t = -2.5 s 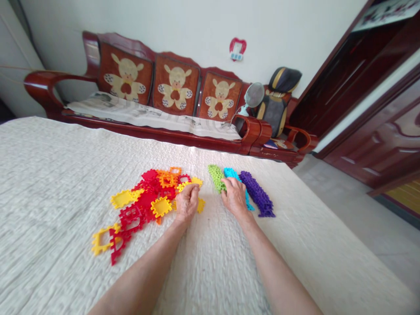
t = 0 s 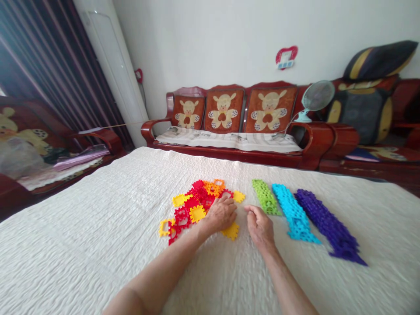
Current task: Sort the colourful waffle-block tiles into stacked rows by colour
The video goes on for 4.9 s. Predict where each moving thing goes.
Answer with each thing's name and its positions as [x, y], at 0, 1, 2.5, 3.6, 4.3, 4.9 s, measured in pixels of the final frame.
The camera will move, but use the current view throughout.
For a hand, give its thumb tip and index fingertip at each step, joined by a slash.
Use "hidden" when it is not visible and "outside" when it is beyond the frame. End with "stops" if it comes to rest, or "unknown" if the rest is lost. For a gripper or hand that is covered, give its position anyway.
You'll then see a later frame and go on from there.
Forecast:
pile of red, yellow and orange tiles: [196, 208] [204, 211] [208, 210] [201, 210] [195, 214] [197, 216]
left hand: [236, 213]/[235, 213] [208, 197]/[206, 185] [242, 178]/[242, 181] [235, 201]/[235, 181] [222, 203]/[227, 198] [177, 210]/[183, 206]
right hand: [251, 212]/[245, 208] [249, 212]/[244, 209] [249, 213]/[243, 210] [249, 213]/[242, 209] [248, 213]/[242, 210] [242, 217]/[240, 211]

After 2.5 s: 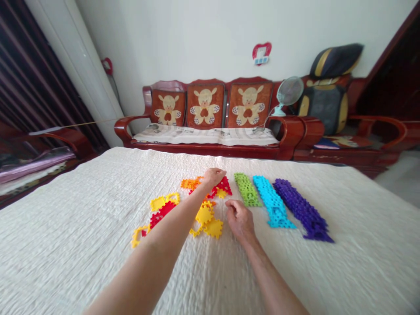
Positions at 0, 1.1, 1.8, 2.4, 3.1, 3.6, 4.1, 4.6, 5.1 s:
pile of red, yellow and orange tiles: [190, 210] [183, 211] [176, 216] [180, 217] [176, 216] [180, 220] [184, 216] stops
left hand: [224, 173]/[224, 176] [218, 197]/[218, 176] [205, 201]/[209, 195] [155, 214]/[163, 208] [165, 204]/[172, 201] [152, 198]/[157, 195] [167, 189]/[176, 190] [178, 178]/[182, 175] [186, 174]/[190, 174]
right hand: [232, 208]/[226, 205] [231, 208]/[225, 205] [230, 208]/[225, 205] [225, 213]/[223, 207] [209, 212]/[208, 206] [211, 212]/[210, 205] [210, 213]/[208, 206] stops

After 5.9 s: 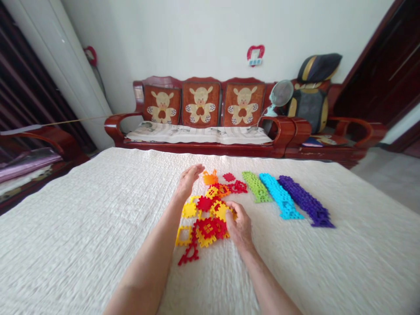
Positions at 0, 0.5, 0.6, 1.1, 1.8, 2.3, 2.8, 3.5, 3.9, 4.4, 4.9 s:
pile of red, yellow and orange tiles: [206, 218] [209, 220] [209, 220] [213, 219] [211, 219] [214, 219] [217, 208] stops
left hand: [197, 166]/[203, 166] [196, 208]/[197, 197] [196, 205]/[197, 195] [209, 180]/[207, 175] [198, 216]/[195, 204] [204, 247]/[208, 226] [208, 219]/[208, 207] [201, 176]/[205, 181] stops
right hand: [230, 210]/[227, 203] [230, 210]/[227, 203] [230, 210]/[227, 203] [231, 209]/[228, 202] [230, 209]/[227, 202] [230, 210]/[227, 202] [234, 207]/[231, 200] [232, 208]/[230, 202] [231, 210]/[228, 204] [233, 184]/[231, 179] [229, 187]/[228, 183]

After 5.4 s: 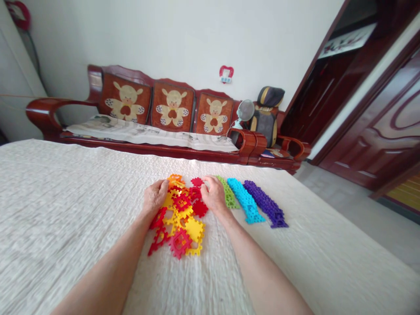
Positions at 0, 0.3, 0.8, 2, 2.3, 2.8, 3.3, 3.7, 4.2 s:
second solid red square tile: [199, 208] [199, 208] [199, 208] [199, 208] [199, 208] [199, 208] [199, 208] [200, 209] [207, 201]
right hand: [205, 186]/[202, 180] [217, 191]/[220, 180] [216, 187]/[218, 178] [199, 184]/[195, 179] [196, 185]/[193, 181] [198, 182]/[197, 179] [200, 182]/[197, 180] [200, 216]/[201, 207] [211, 202]/[209, 206]

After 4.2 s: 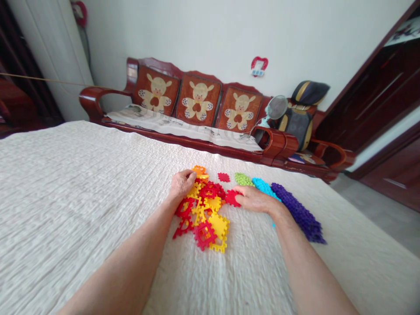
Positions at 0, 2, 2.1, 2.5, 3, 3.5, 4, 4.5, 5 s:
second solid red square tile: [233, 198] hidden hidden [224, 175] stops

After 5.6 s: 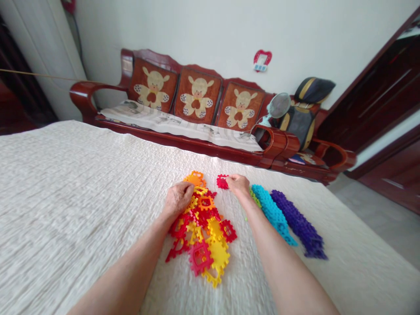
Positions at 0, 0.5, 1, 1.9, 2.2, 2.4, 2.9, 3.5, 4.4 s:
second red open-frame tile: [209, 198] [209, 198] [209, 198] [212, 196] [212, 195] [212, 197] [207, 195] [218, 188] [219, 197]
right hand: [228, 178]/[227, 180] [225, 180]/[227, 179] [226, 179]/[227, 180] [222, 201]/[220, 200] [220, 198]/[212, 191] [219, 199]/[210, 192] [210, 197]/[209, 191] [217, 188]/[215, 185] [220, 197]/[220, 192]

